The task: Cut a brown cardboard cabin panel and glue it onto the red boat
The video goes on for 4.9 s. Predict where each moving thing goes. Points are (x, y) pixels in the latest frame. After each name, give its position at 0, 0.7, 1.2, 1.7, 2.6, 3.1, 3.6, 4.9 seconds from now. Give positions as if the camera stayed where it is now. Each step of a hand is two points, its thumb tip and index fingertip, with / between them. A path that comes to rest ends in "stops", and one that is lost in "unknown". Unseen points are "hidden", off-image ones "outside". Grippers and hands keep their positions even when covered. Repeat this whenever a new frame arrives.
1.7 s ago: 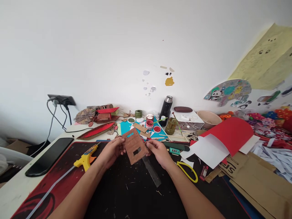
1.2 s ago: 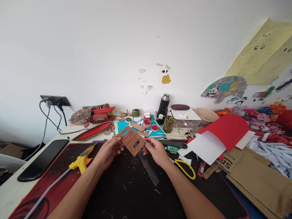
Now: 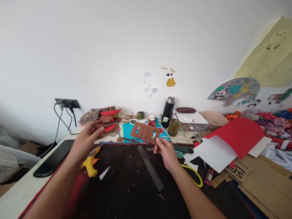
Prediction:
brown cardboard cabin panel with window cutouts: (145, 133) (147, 132) (149, 129) (149, 130) (150, 130) (146, 133) (144, 134) (147, 139)
red cardboard boat hull: (109, 129) (107, 127) (131, 161) (134, 168) (134, 168) (137, 167) (153, 158) (153, 158)
metal ruler: (150, 167) (150, 167) (150, 167) (152, 163) (154, 149) (149, 146) (149, 146) hidden
left hand: (107, 126)/(105, 121) (110, 125)/(108, 121) (129, 167)/(138, 152) (140, 153)/(145, 150) (146, 145)/(149, 136) (120, 173)/(131, 153) (128, 158)/(130, 140) (147, 139)/(145, 135)

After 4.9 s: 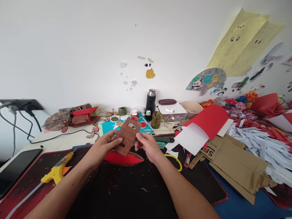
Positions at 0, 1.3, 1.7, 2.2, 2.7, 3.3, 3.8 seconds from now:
brown cardboard cabin panel with window cutouts: (126, 136) (123, 144) (123, 149) (119, 149) (118, 148) (115, 150) (115, 151)
left hand: (125, 137)/(125, 132) (118, 151)/(123, 132) (117, 155)/(124, 134) (114, 150)/(121, 136) (115, 147)/(118, 144) (111, 145)/(116, 142) (111, 147)/(115, 142)
right hand: (136, 133)/(136, 140) (134, 136)/(135, 129) (136, 133)/(136, 139) (134, 135)/(133, 141) (133, 136)/(133, 141) (131, 139)/(131, 143) (130, 140)/(130, 145)

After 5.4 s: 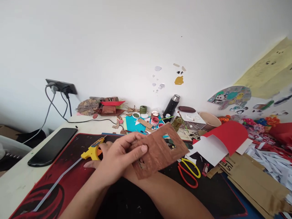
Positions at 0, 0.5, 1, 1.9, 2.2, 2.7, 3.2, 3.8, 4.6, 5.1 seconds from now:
brown cardboard cabin panel with window cutouts: (158, 150) (175, 185) (157, 167) (141, 152) (158, 171) (157, 177) (124, 167) (121, 141) (129, 126) (126, 124)
yellow hot glue gun: (93, 151) (88, 151) (136, 125) (167, 127) (162, 110) (168, 101) (164, 118) (159, 130) (162, 131) (162, 132)
left hand: (147, 145)/(147, 143) (160, 184)/(162, 180) unknown

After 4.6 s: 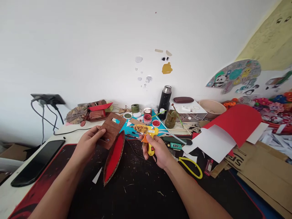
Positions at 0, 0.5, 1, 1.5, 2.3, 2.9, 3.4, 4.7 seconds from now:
brown cardboard cabin panel with window cutouts: (111, 130) (106, 129) (111, 135) (117, 141) (119, 146) (118, 145) (117, 144) (115, 141)
left hand: (108, 129)/(107, 131) (103, 127)/(102, 129) (107, 131)/(107, 135) (114, 141)/(114, 138) (116, 145)/(116, 144) (115, 143)/(116, 143) (114, 141)/(115, 141) (112, 139)/(111, 138)
right hand: (147, 134)/(141, 140) (148, 134)/(140, 144) (146, 134)/(142, 143) (147, 134)/(146, 143) (146, 135)/(146, 145) stops

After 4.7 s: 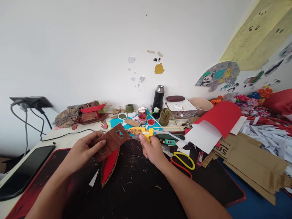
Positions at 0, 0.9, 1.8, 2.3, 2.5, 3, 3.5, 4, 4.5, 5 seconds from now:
brown cardboard cabin panel with window cutouts: (111, 142) (109, 141) (106, 139) (105, 138) (105, 138) (105, 138) (105, 138) (107, 138) (107, 139) (104, 134)
left hand: (108, 139)/(107, 139) (104, 139)/(105, 137) (102, 137)/(101, 137) (100, 136)/(100, 136) (100, 136)/(99, 136) (100, 136)/(99, 136) (100, 136)/(99, 136) (102, 137)/(102, 136) (103, 139)/(104, 136) (101, 134)/(100, 133)

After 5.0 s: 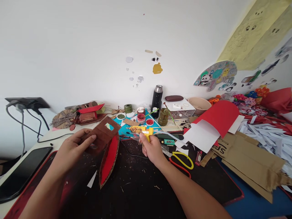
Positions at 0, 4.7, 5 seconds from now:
brown cardboard cabin panel with window cutouts: (102, 135) (98, 129) (98, 129)
yellow hot glue gun: (142, 131) (136, 136) (134, 137)
left hand: (99, 135)/(98, 133) (108, 137)/(106, 134) (108, 137)/(106, 134)
right hand: (141, 132)/(141, 141) (134, 140)/(140, 151) (132, 142)/(139, 153)

